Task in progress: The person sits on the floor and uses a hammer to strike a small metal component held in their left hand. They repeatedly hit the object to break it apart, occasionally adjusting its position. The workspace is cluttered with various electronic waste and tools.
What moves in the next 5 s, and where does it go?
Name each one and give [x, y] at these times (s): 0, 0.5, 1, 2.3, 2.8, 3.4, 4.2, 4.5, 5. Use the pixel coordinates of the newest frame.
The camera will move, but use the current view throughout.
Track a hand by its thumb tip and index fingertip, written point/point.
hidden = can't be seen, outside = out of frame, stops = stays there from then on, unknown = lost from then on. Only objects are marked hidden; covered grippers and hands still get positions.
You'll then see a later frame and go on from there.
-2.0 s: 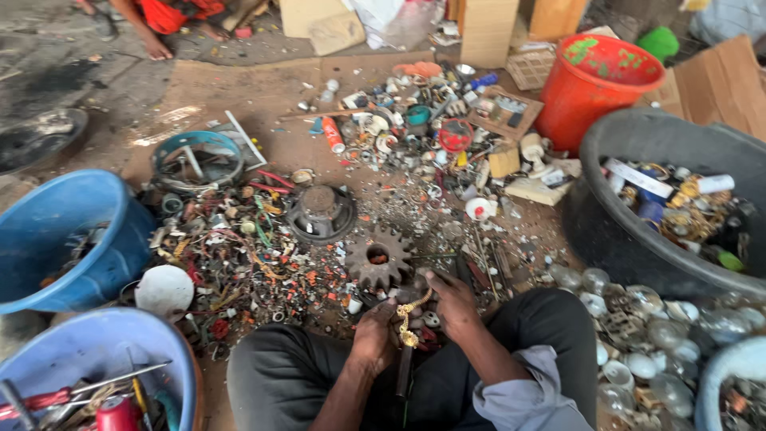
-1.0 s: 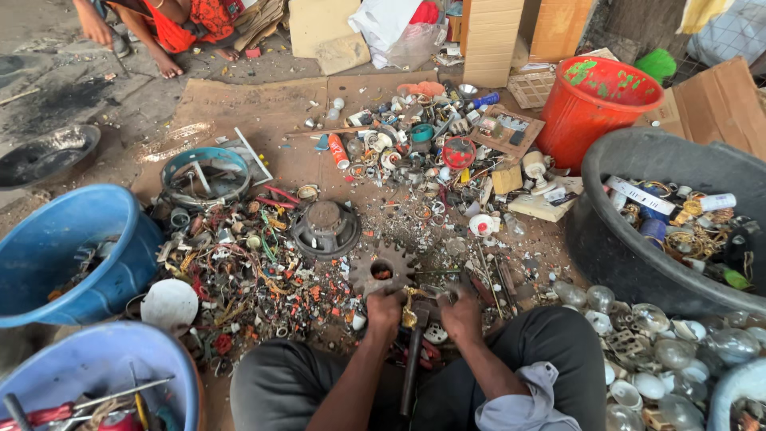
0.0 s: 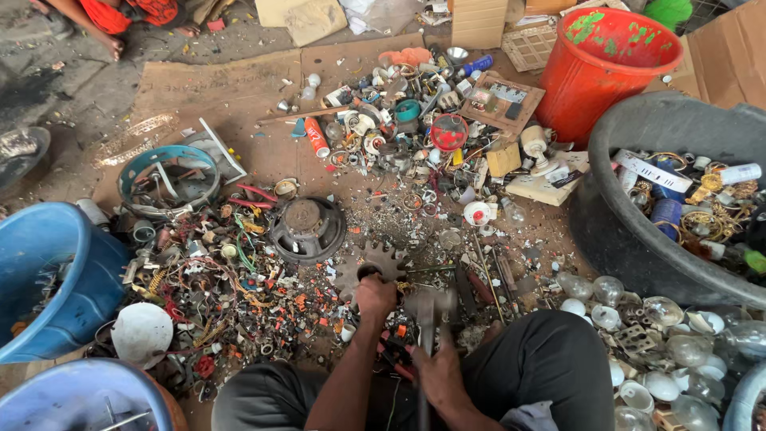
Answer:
metal hammer: [426, 341] [434, 313] [430, 314] [444, 321] [423, 323] [421, 327] [439, 311] [430, 317] [431, 317]
right hand: [417, 350]/[428, 326] [423, 317]/[456, 284] [423, 318]/[448, 284] [431, 310]/[453, 286] [413, 329]/[428, 292] [415, 331]/[428, 291] [426, 316]/[446, 282] [420, 323]/[433, 287] [422, 322]/[433, 288]

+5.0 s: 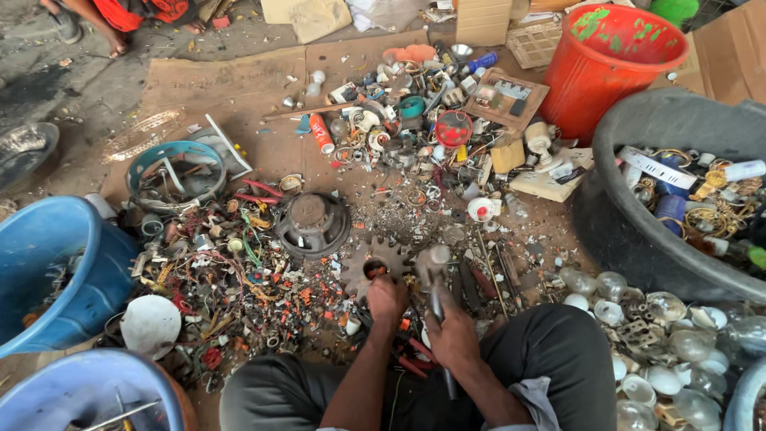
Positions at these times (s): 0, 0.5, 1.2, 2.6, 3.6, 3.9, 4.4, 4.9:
metal hammer: [437, 308] [437, 309] [449, 316] [429, 355] [429, 355] [429, 355] [442, 349] [409, 317]
small gold metal component: [408, 280] [407, 282] [413, 287] hidden [397, 314] [391, 300] [381, 292] [378, 296]
left hand: [396, 276]/[392, 285] [397, 282]/[390, 289] [404, 281]/[399, 273] [385, 335]/[383, 335] [389, 319]/[391, 313] [380, 300]/[380, 297] [367, 295]/[365, 288] [359, 295]/[356, 294]
right hand: [429, 312]/[439, 279] [431, 314]/[445, 287] [439, 315]/[455, 290] [393, 361]/[395, 357] [404, 315]/[402, 307] [407, 307]/[409, 297] [426, 333]/[425, 340] [402, 325]/[408, 311]

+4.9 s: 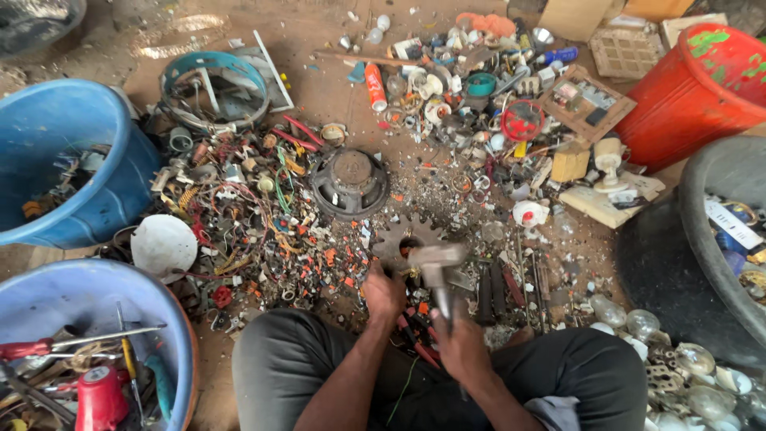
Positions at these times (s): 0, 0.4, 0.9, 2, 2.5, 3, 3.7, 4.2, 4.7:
metal hammer: [444, 305] [484, 294] [471, 287] [426, 344] stops
small gold metal component: [412, 277] [413, 272] [412, 271] [419, 330] [434, 325] hidden hidden [444, 334] [440, 324]
left hand: [393, 270]/[389, 268] [392, 270]/[389, 269] [391, 270]/[387, 264] [423, 317]/[428, 311] [436, 333]/[440, 326] [440, 339]/[433, 330] [441, 360]/[456, 341] [439, 344]/[443, 332] [437, 334]/[437, 329]
right hand: [439, 312]/[446, 299] [467, 315]/[479, 295] [457, 308]/[464, 299] [448, 320]/[438, 313] [449, 324]/[444, 321] [448, 324]/[451, 319] [453, 325]/[450, 327] [446, 337]/[443, 312] [447, 338]/[446, 312]

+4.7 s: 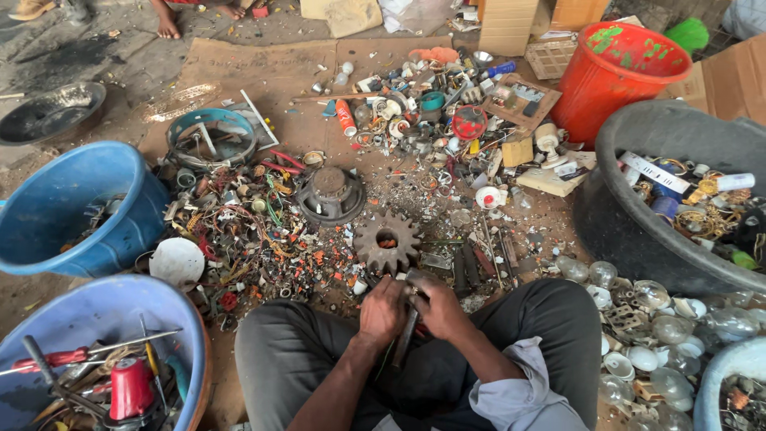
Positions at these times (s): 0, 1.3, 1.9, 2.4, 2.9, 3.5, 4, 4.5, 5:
metal hammer: [409, 323] [409, 323] [426, 318] [442, 275] [447, 257] [436, 281] stops
small gold metal component: [407, 285] [416, 254] [414, 254] [413, 253] [416, 250] hidden hidden hidden hidden
left hand: [404, 292]/[404, 288] [413, 250]/[412, 245] [410, 246]/[403, 247] [406, 249]/[407, 246] [405, 250]/[406, 247] [407, 250]/[406, 249] [403, 255]/[399, 248] [398, 251]/[394, 244] [396, 255]/[396, 246]
right hand: [416, 299]/[412, 276] [430, 276]/[433, 269] [418, 305]/[418, 311] [430, 278]/[449, 257] [434, 261]/[457, 236] [427, 288]/[440, 275] [426, 290]/[440, 264] [426, 293]/[435, 276] [426, 285]/[434, 266]

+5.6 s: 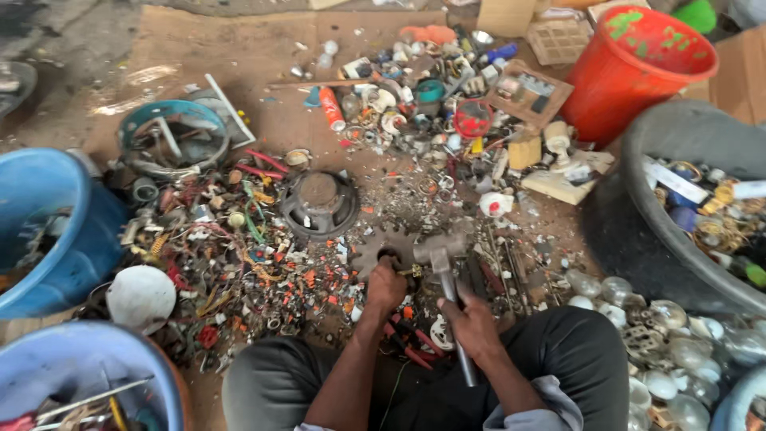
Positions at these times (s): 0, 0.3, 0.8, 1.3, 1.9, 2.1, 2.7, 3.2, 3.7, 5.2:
metal hammer: [451, 298] [440, 310] [438, 338] [423, 363] [423, 363] [423, 363] [423, 363] [423, 363] [423, 363] [427, 342]
small gold metal component: [414, 271] [413, 275] [410, 284] [427, 326] [430, 337] [432, 341] [427, 333] [423, 326] [411, 333] [428, 271]
left hand: [394, 274]/[394, 265] [393, 281]/[394, 269] [411, 273]/[412, 266] [417, 322]/[419, 313] [417, 356]/[419, 355] [424, 347]/[422, 351] [413, 343]/[412, 345] [397, 330]/[409, 334] [398, 321]/[406, 313] [418, 269]/[412, 263]
right hand: [442, 303]/[450, 277] [431, 314]/[436, 299] [429, 330]/[432, 338] [431, 321]/[427, 313] [434, 334]/[433, 319] [435, 336]/[425, 330] [435, 352]/[429, 342] [432, 332]/[427, 325] [462, 316]/[463, 302] [410, 347]/[432, 323]

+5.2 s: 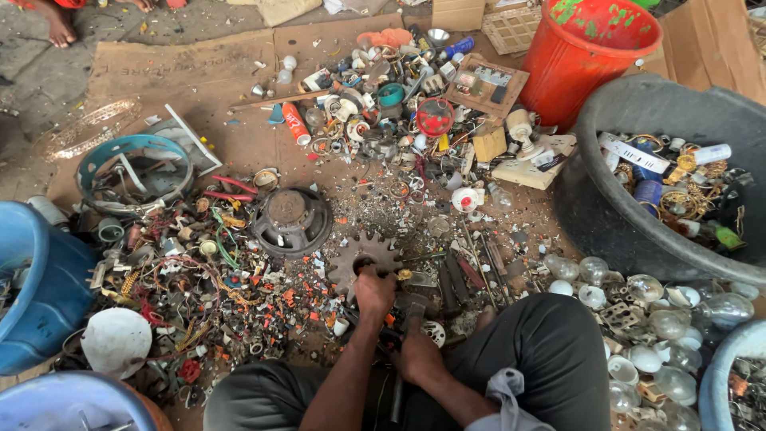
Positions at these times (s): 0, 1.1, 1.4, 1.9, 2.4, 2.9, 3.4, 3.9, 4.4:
metal hammer: [408, 347] [446, 295] [427, 317] [434, 316] [434, 318] [400, 360] [404, 373] stops
small gold metal component: [402, 275] [403, 274] [401, 274] [403, 275] [402, 274] [408, 283] [389, 338] [390, 359] [388, 357]
left hand: [392, 275]/[385, 269] [389, 274]/[384, 270] [390, 271]/[381, 266] [391, 273]/[382, 268] [391, 272]/[381, 266] [393, 279]/[388, 275] [374, 332]/[373, 325] [375, 356]/[381, 360] [377, 357]/[381, 363]
right hand: [393, 355]/[413, 327] [430, 309]/[455, 280] [416, 324]/[437, 294] [421, 318]/[435, 301] [423, 323]/[426, 308] [388, 378]/[387, 360] [393, 342]/[390, 339] [396, 360]/[390, 349] [393, 356]/[387, 348]

